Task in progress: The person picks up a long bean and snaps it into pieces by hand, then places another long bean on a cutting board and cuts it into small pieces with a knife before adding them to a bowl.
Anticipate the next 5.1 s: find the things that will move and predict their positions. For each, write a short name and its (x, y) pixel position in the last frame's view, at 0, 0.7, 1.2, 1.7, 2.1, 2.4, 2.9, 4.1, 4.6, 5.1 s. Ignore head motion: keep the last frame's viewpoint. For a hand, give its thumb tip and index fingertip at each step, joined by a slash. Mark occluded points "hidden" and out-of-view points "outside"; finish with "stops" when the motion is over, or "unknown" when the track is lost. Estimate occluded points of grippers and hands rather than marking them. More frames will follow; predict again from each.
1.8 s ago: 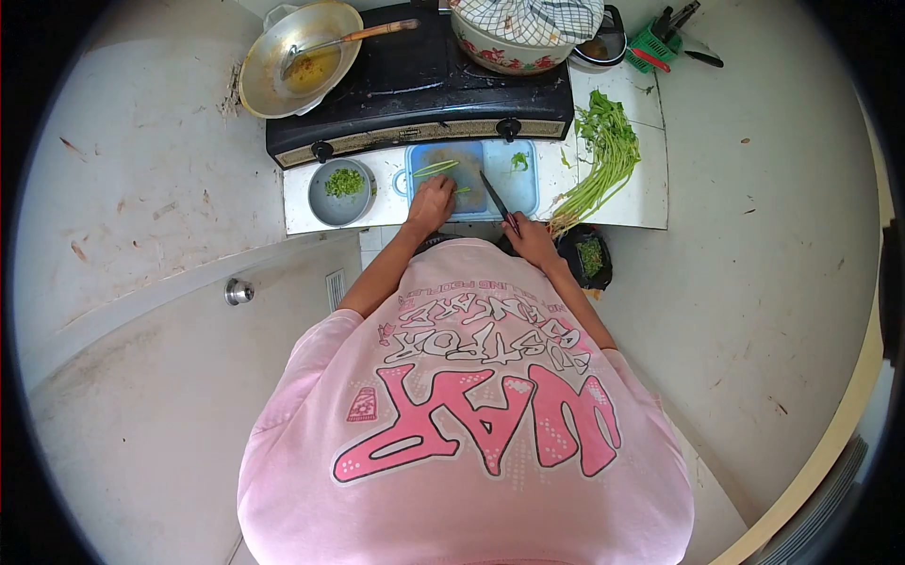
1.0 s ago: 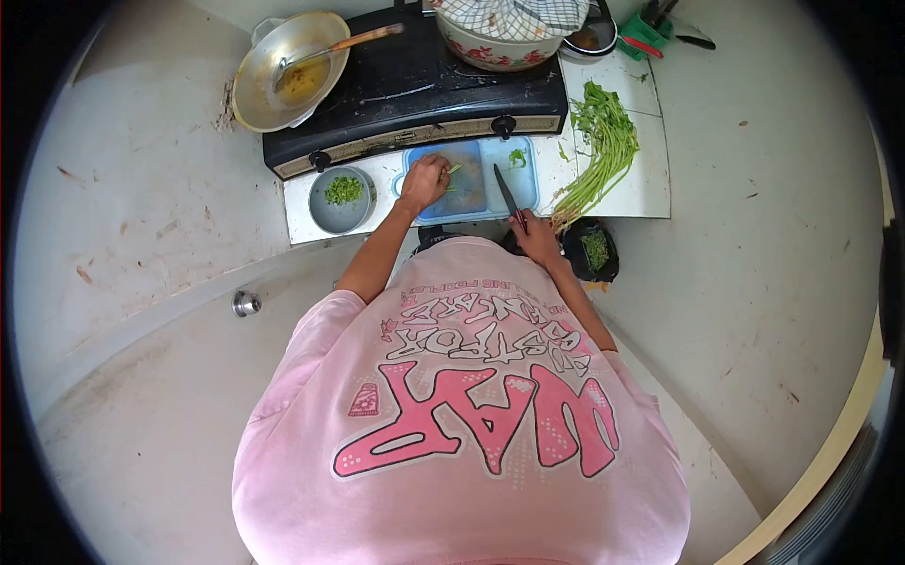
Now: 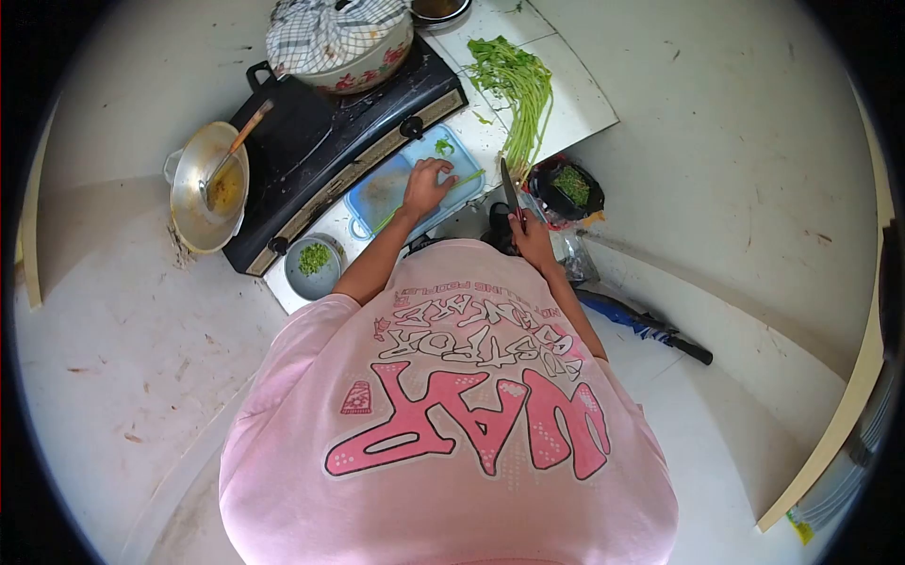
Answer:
kitchen knife: (511, 195) (430, 206) (421, 210) (408, 212) (399, 210) (407, 211) (404, 214) (393, 211) (397, 211) (390, 213)
left hand: (454, 178)/(450, 170) (396, 215)/(390, 208) (386, 217)/(385, 214) stops
right hand: (511, 217)/(515, 221) (448, 222)/(457, 215) (439, 223)/(450, 214) (426, 226)/(438, 217) (414, 223)/(426, 214) (422, 225)/(437, 217) (420, 228)/(432, 220) (409, 227)/(423, 219) stops

